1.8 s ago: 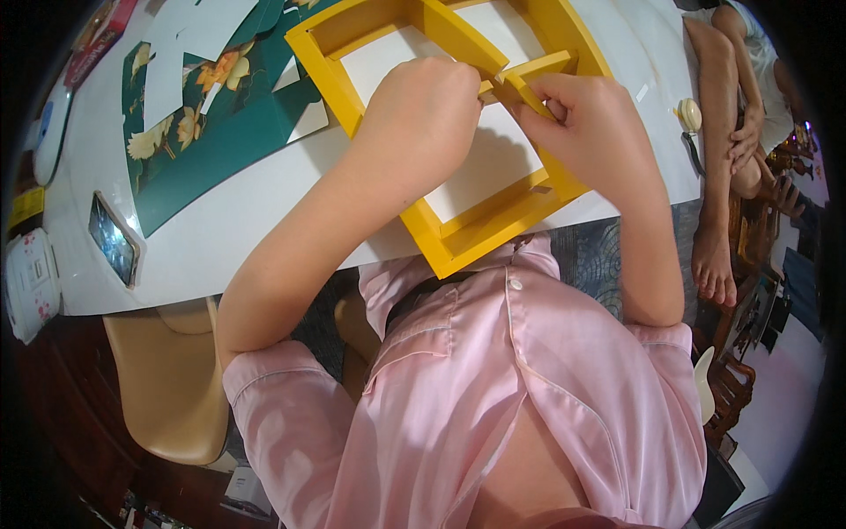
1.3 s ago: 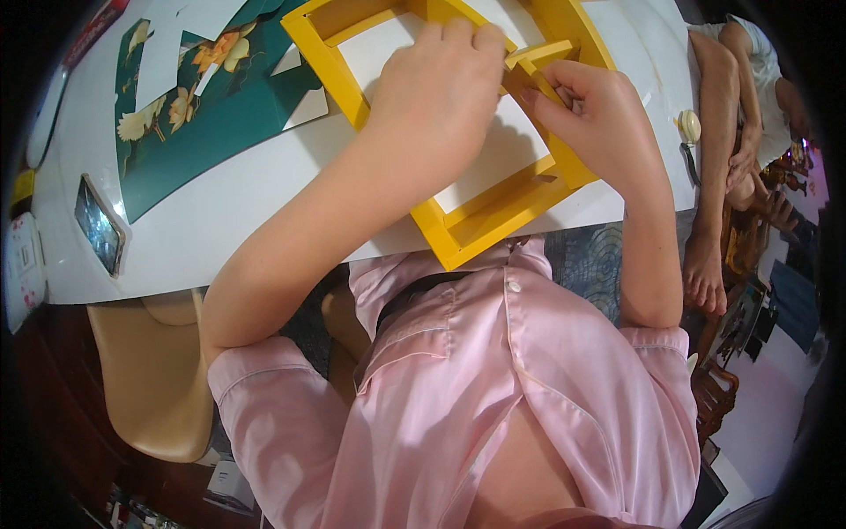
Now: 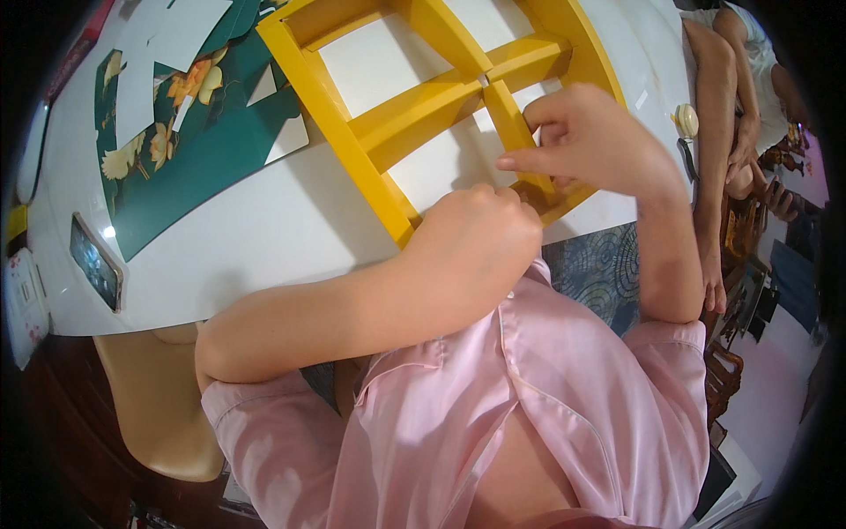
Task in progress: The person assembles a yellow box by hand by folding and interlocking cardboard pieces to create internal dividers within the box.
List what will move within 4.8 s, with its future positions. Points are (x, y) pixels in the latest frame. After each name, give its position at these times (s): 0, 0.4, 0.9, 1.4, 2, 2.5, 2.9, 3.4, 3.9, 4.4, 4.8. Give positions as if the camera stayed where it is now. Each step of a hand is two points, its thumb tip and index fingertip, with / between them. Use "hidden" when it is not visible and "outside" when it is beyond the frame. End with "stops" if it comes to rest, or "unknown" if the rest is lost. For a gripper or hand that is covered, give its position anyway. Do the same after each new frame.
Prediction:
yellow cardboard box tray: (443, 93) (445, 94) (456, 99) (462, 106) (459, 98) (456, 103) (460, 104) (458, 106) (459, 104) (460, 107) (465, 113)
yellow slotted divider strip: (485, 81) (487, 85) (496, 95) (492, 95) (492, 95) (499, 96) (505, 94) (504, 105) (499, 111) (502, 105) (503, 103)
yellow slotted divider strip: (468, 89) (468, 89) (468, 89) (474, 101) (470, 98) (477, 99) (481, 95) (480, 107) (479, 106) (481, 104) (488, 102)
left hand: (501, 246)/(493, 237) (505, 251)/(493, 242) (508, 261)/(489, 244) (437, 135)/(426, 114) (432, 122)/(420, 116) (440, 126)/(427, 122) (450, 120)/(430, 117) (446, 133)/(439, 119) (452, 135)/(446, 117) (446, 134)/(448, 114) (456, 133)/(449, 126)
right hand: (515, 158)/(549, 164) (537, 187)/(551, 185) (533, 184)/(559, 176) (537, 95)/(516, 72) (489, 40)/(482, 4) (474, 46)/(470, 32) (478, 40)/(477, 26) (491, 53)/(492, 36) (478, 53)/(478, 38) (477, 46)/(478, 29) (477, 51)/(476, 37)

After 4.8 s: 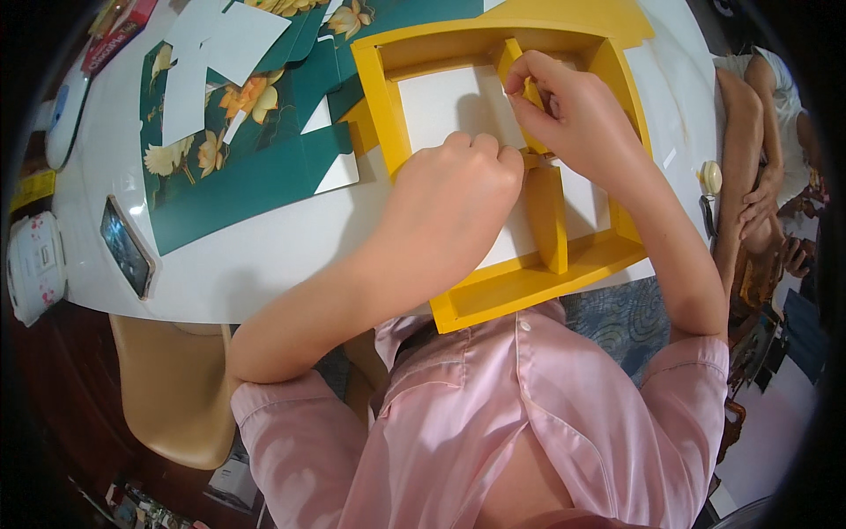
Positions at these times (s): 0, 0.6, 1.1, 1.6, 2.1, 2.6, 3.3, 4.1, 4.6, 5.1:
yellow slotted divider strip: (541, 159) (556, 161) (571, 162) (552, 161) (547, 158) (541, 160) (607, 136) (612, 155) (413, 4) (393, 10)
yellow slotted divider strip: (527, 160) (526, 156) (533, 155) (523, 157) (524, 158) (522, 162) (525, 154) (630, 167) (523, 159) (528, 158)
left hand: (495, 185)/(489, 178) (492, 180)/(489, 161) (488, 182)/(486, 157) (490, 184)/(487, 162) (491, 184)/(488, 165) (489, 188)/(487, 168) (482, 188)/(474, 165) (619, 143)/(610, 135) outside/(424, 10) (365, 1)/(395, 24)
right hand: (522, 107)/(523, 92) (550, 105)/(551, 87) (575, 103)/(582, 88) (536, 97)/(539, 74) (530, 107)/(527, 88) (514, 110)/(516, 93) (620, 64)/(624, 46) (650, 85)/(652, 58) (568, 160)/(545, 134) (567, 161)/(556, 146)

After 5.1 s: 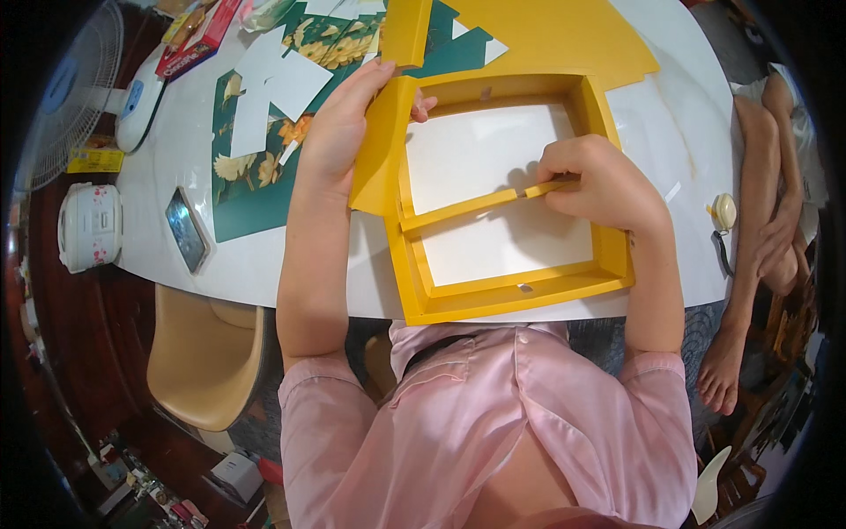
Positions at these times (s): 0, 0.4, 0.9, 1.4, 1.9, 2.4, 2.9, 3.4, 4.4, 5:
yellow slotted divider strip: (399, 73) (441, 89) (506, 108) (505, 127) (490, 90) (492, 90) (509, 104) (490, 87) (518, 120) (497, 99)
yellow slotted divider strip: (520, 193) (600, 89) (560, 102) (543, 125) (604, 73) (569, 75) (534, 100) (605, 62) (547, 115) (556, 98)
left hand: (380, 65)/(403, 84) (427, 77)/(448, 76) (483, 85)/(517, 108) (491, 144)/(510, 123) (473, 96)/(497, 76) (449, 84)/(496, 89) (478, 103)/(514, 117) (450, 84)/(492, 88) (489, 120)/(499, 113) (462, 100)/(485, 87)
right hand: (557, 196)/(548, 182) (594, 118)/(585, 99) (566, 133)/(572, 119) (547, 154)/(554, 138) (599, 103)/(605, 79) (587, 110)/(588, 84) (559, 134)/(555, 97) (611, 94)/(620, 82) (552, 141)/(574, 140) (562, 136)/(555, 102)

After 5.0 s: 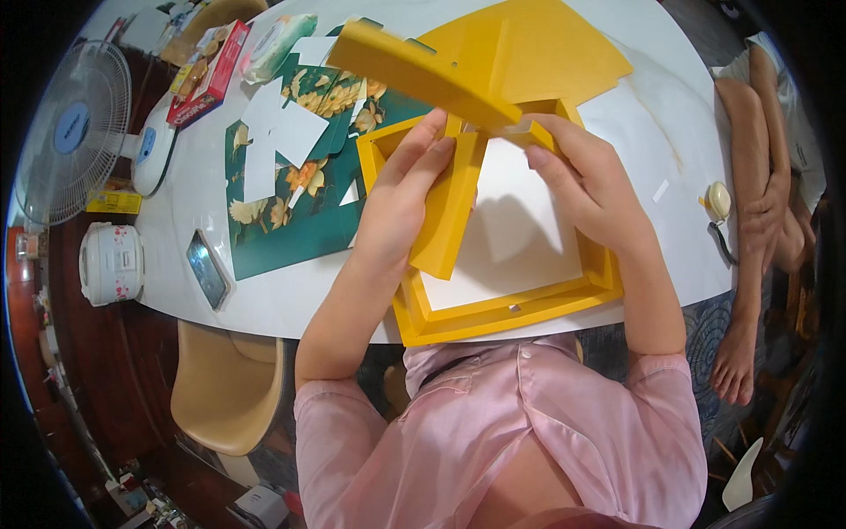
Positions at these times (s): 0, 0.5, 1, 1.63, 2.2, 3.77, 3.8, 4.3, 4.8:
yellow slotted divider strip: (469, 132) (483, 147) (474, 145) (495, 167) (477, 140) (515, 148) (516, 148) (503, 156) (453, 133)
yellow slotted divider strip: (516, 124) (503, 121) (495, 141) (510, 163) (473, 135) (511, 145) (512, 146) (518, 157) (553, 114)
left hand: (437, 139)/(459, 123) (451, 158)/(478, 135) (445, 158)/(466, 112) (465, 178)/(473, 121) (441, 174)/(477, 112) (480, 206)/(464, 113) (482, 207)/(467, 112) (502, 188)/(470, 131) (452, 157)/(472, 138)
right hand: (528, 158)/(520, 127) (530, 161)/(524, 88) (540, 159)/(527, 136) (539, 178)/(520, 155) (544, 162)/(542, 132) (548, 177)/(536, 138) (546, 178)/(535, 138) (535, 167)/(530, 151) (574, 137)/(583, 137)

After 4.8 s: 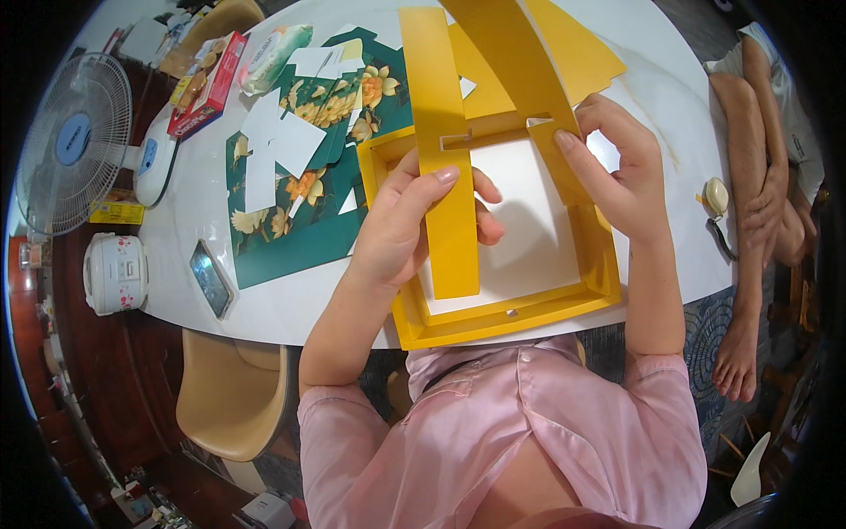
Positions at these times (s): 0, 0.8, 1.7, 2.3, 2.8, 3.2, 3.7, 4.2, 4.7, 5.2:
yellow slotted divider strip: (444, 140) (473, 158) (489, 156) (479, 165) (484, 167) (483, 157) (495, 157) (485, 145) (483, 141) (458, 142)
yellow slotted divider strip: (542, 118) (513, 159) (514, 149) (500, 169) (500, 169) (505, 152) (511, 153) (492, 137) (481, 139) (455, 143)
left hand: (443, 165)/(463, 144) (478, 194)/(453, 184) (484, 191)/(470, 153) (474, 201)/(464, 169) (483, 196)/(454, 159) (465, 166)/(477, 157) (467, 171)/(485, 168) (443, 162)/(472, 128) (447, 180)/(470, 135) (431, 182)/(455, 130)
right hand: (563, 139)/(573, 139) (533, 176)/(538, 166) (528, 164)/(530, 158) (523, 188)/(529, 181) (522, 187)/(522, 180) (518, 169)/(522, 159) (522, 167)/(522, 159) (515, 166)/(515, 139) (526, 179)/(522, 128) (550, 157)/(543, 101)

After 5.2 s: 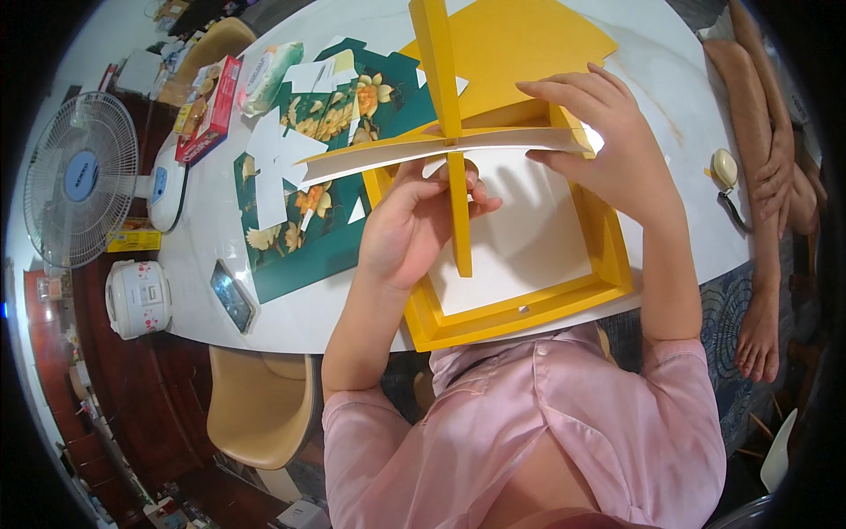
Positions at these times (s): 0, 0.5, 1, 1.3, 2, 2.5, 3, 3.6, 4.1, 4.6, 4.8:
yellow slotted divider strip: (453, 142) (441, 144) (470, 155) (472, 152) (478, 158) (475, 154) (450, 141) (479, 164) (458, 149) (480, 156) (484, 152)
yellow slotted divider strip: (451, 143) (438, 145) (466, 157) (469, 153) (476, 161) (475, 156) (465, 132) (490, 175) (466, 147) (502, 148) (516, 136)
left hand: (431, 184)/(449, 131) (434, 186)/(449, 117) (453, 195)/(467, 125) (462, 186)/(475, 133) (485, 203)/(485, 139) (477, 192)/(499, 177) (465, 179)/(464, 135) (489, 216)/(477, 140) (456, 165)/(482, 155) (473, 182)/(499, 164) (472, 180)/(484, 146)
right hand: (547, 147)/(532, 91) (544, 143)/(535, 91) (530, 152)/(526, 136) (533, 145)/(530, 139) (535, 146)/(532, 136) (534, 152)/(530, 135) (544, 141)/(537, 130) (522, 157)/(514, 169) (520, 136)/(501, 139) (517, 163)/(505, 136) (520, 156)/(502, 118)

